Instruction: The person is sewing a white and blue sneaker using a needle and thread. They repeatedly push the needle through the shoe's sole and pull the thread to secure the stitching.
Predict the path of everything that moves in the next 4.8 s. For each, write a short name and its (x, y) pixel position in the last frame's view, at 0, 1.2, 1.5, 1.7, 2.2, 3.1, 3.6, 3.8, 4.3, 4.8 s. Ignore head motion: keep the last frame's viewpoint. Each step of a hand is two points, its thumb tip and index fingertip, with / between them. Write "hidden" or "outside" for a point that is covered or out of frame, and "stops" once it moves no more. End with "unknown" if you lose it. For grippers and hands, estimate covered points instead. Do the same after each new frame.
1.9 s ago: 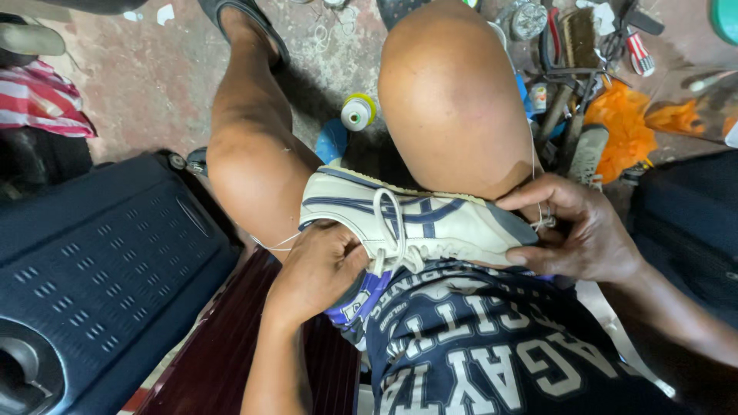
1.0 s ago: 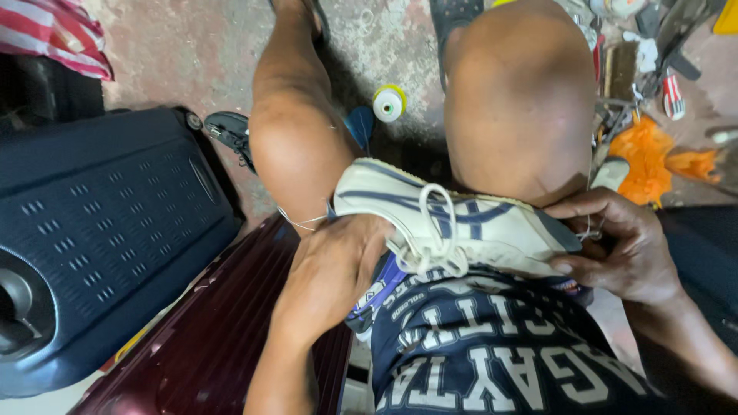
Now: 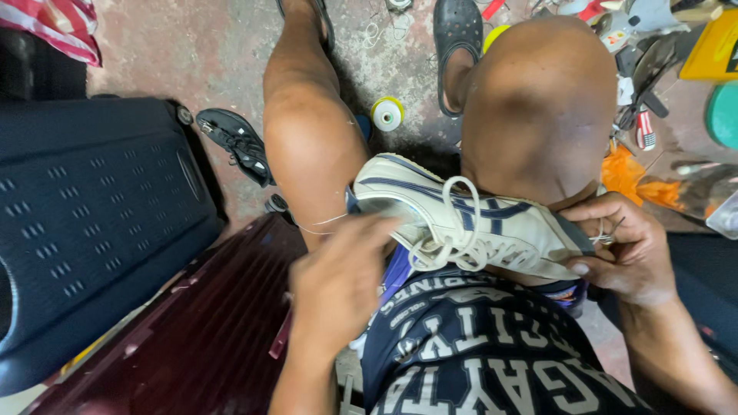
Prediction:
white and blue sneaker: (470, 222) (441, 222) (424, 231) (414, 229) (434, 238) (432, 249) (430, 264) (433, 268) (446, 232) (416, 212)
wooden-handled sewing awl needle: (615, 229) hidden hidden hidden hidden hidden (626, 235) (634, 239) (629, 270) (699, 161)
white sewing thread: (326, 224) (318, 223) (526, 232) (509, 212) (574, 166) (554, 216) (596, 198) (593, 193) (644, 192) (542, 204)
left hand: (363, 242)/(379, 219) (408, 233)/(414, 230) (389, 233)/(395, 235) (387, 236)/(389, 233) (406, 261)/(415, 251) (398, 291)/(409, 265) (409, 300)/(406, 262) (423, 325)/(420, 279) (462, 287)/(462, 234) (424, 271)/(426, 206)
right hand: (570, 266)/(571, 219) (530, 278)/(533, 226) (547, 302)/(545, 217) (577, 295)/(561, 221) (623, 260)/(613, 267) (563, 245)/(558, 270) (616, 256)/(601, 271) (617, 255)/(608, 271) (613, 295)/(596, 307) (662, 161)/(653, 179)

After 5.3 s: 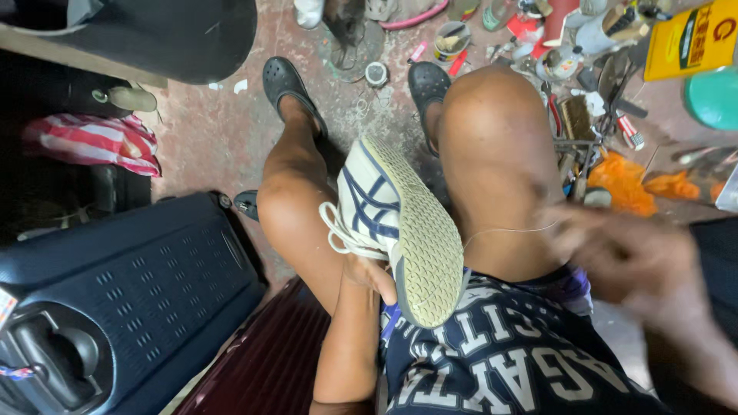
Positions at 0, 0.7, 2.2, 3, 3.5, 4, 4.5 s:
white and blue sneaker: (404, 231) (421, 204) (416, 267) (439, 262) (443, 260) (444, 263) (449, 254)
white sewing thread: (505, 229) (540, 238) (481, 174) (481, 174) (481, 174) (510, 171) (526, 166)
left hand: (417, 280)/(410, 216) (427, 282)/(426, 207) (497, 311)/(480, 291) (491, 308)/(490, 297) (470, 316)/(465, 288) (362, 288)/(371, 297) (410, 281)/(410, 267)
right hand: (584, 240)/(573, 230) (518, 293)/(491, 262) (526, 315)/(520, 297) (552, 294)/(545, 284) (547, 285)/(528, 244) (480, 328)/(462, 314) (490, 315)/(469, 305)

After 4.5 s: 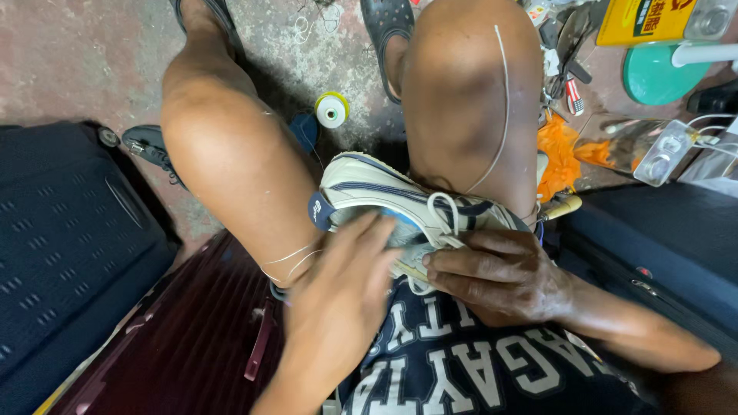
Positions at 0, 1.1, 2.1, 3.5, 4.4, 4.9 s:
white and blue sneaker: (415, 219) (384, 241) (379, 254) (368, 255) (361, 258) (432, 215)
wooden-handled sewing awl needle: (557, 210) (557, 210) (509, 255) (496, 242) (517, 238) (520, 247)
white sewing thread: (506, 115) (438, 133) (405, 144) (387, 145) (391, 135) (385, 131)
left hand: (372, 255)/(371, 237) (392, 275)/(396, 259) (392, 291)/(394, 273) (386, 292)/(387, 269) (365, 298)/(365, 271) (405, 254)/(403, 223)
right hand: (454, 283)/(436, 277) (484, 297)/(474, 273) (537, 274)/(509, 251) (526, 278)/(507, 247) (514, 253)/(553, 236) (541, 230)/(575, 216)

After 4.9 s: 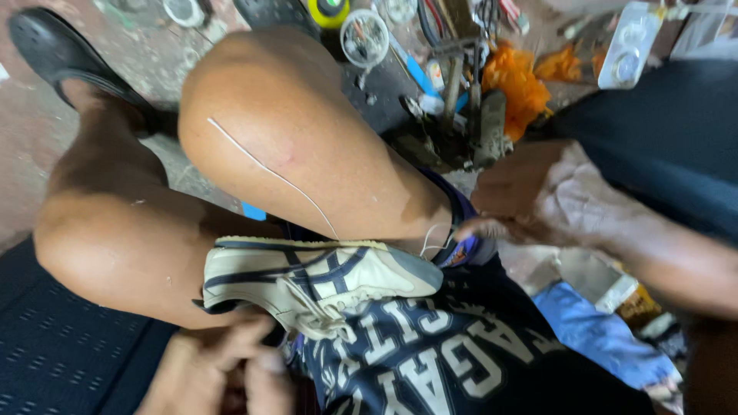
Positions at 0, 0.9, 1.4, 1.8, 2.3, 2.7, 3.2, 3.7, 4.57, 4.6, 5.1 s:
white and blue sneaker: (321, 280) (316, 294) (309, 307) (319, 294) (313, 292) (321, 286) (324, 277) (325, 301) (322, 294) stops
wooden-handled sewing awl needle: (435, 268) (444, 283) (506, 253) hidden hidden hidden (441, 269) (440, 266) (439, 268) (440, 270) (441, 275)
white sewing thread: (280, 179) (275, 179) (308, 224) (369, 235) (424, 246) (418, 275) (425, 264) (431, 264) (227, 335) (227, 337) (442, 249)
left hand: (298, 334)/(286, 305) (381, 311)/(383, 265) (424, 315)/(431, 251) (446, 323)/(413, 219) (443, 310)/(403, 199) (437, 300)/(407, 194) (270, 311)/(279, 295) (319, 332)/(311, 326) (311, 331)/(303, 314) (310, 332)/(304, 317) (319, 327)/(314, 325)
right hand: (460, 237)/(495, 207) (433, 283)/(413, 279) (499, 295)/(499, 294) (430, 300)/(428, 288) (533, 195)/(508, 163) (451, 279)/(415, 245) (427, 318)/(402, 253) (428, 308)/(403, 267) (426, 309)/(402, 264) (425, 309)/(402, 265) (454, 312)/(427, 231)

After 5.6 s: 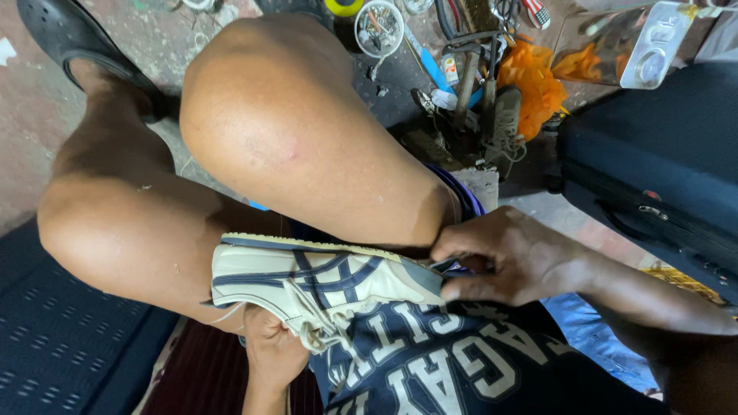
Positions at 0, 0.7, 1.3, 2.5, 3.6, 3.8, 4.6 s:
white and blue sneaker: (329, 280) (334, 284) (328, 288) (299, 310) (283, 284) (284, 277) (276, 266)
wooden-handled sewing awl needle: (457, 272) (452, 219) (443, 233) hidden hidden hidden hidden
white sewing thread: (444, 263) (235, 314) (433, 198) (423, 273) (410, 259) (414, 258) (418, 240)
left hand: (323, 309)/(316, 313) (334, 331)/(317, 302) (377, 358)/(369, 316) (316, 284)/(276, 247) (324, 303)/(283, 253) (329, 321)/(290, 268) (348, 314)/(318, 250)
right hand: (447, 295)/(439, 260) (449, 240)/(460, 264) (442, 250)/(454, 268) (413, 395)/(370, 386) (416, 386)/(358, 364) (424, 377)/(369, 354) (422, 320)/(378, 304)

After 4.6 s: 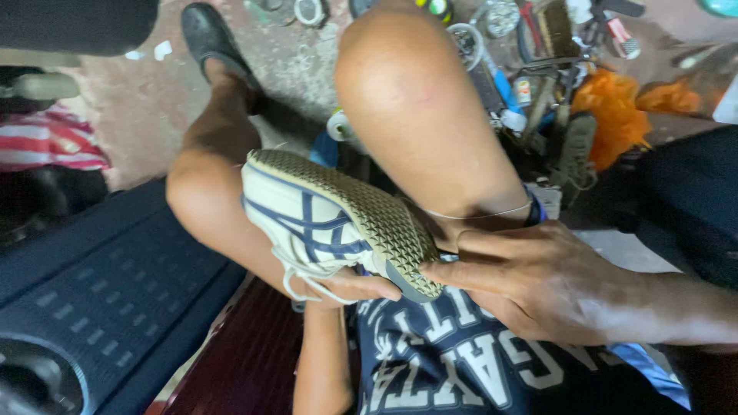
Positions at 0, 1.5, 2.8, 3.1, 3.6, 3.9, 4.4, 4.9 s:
white and blue sneaker: (340, 225) (360, 239) (366, 218) (378, 209) (375, 219) (374, 220) (379, 242) (387, 249)
wooden-handled sewing awl needle: hidden hidden (554, 198) (554, 198) (554, 198) (554, 198) (554, 198) (496, 252)
white sewing thread: (479, 214) (504, 223) (298, 248) hidden hidden hidden hidden (477, 232)
left hand: (397, 286)/(377, 223) (434, 291)/(438, 270) (259, 250)/(279, 253) (280, 267)/(279, 245) (366, 253)/(361, 247) (349, 287)/(350, 288) (395, 276)/(396, 255) (397, 284)/(396, 259)
right hand: (472, 294)/(432, 270) (495, 280)/(468, 253) (414, 288)/(389, 276) (443, 271)/(408, 264) (447, 284)/(421, 273) (438, 293)/(420, 278) (449, 275)/(437, 253) (511, 255)/(504, 246)

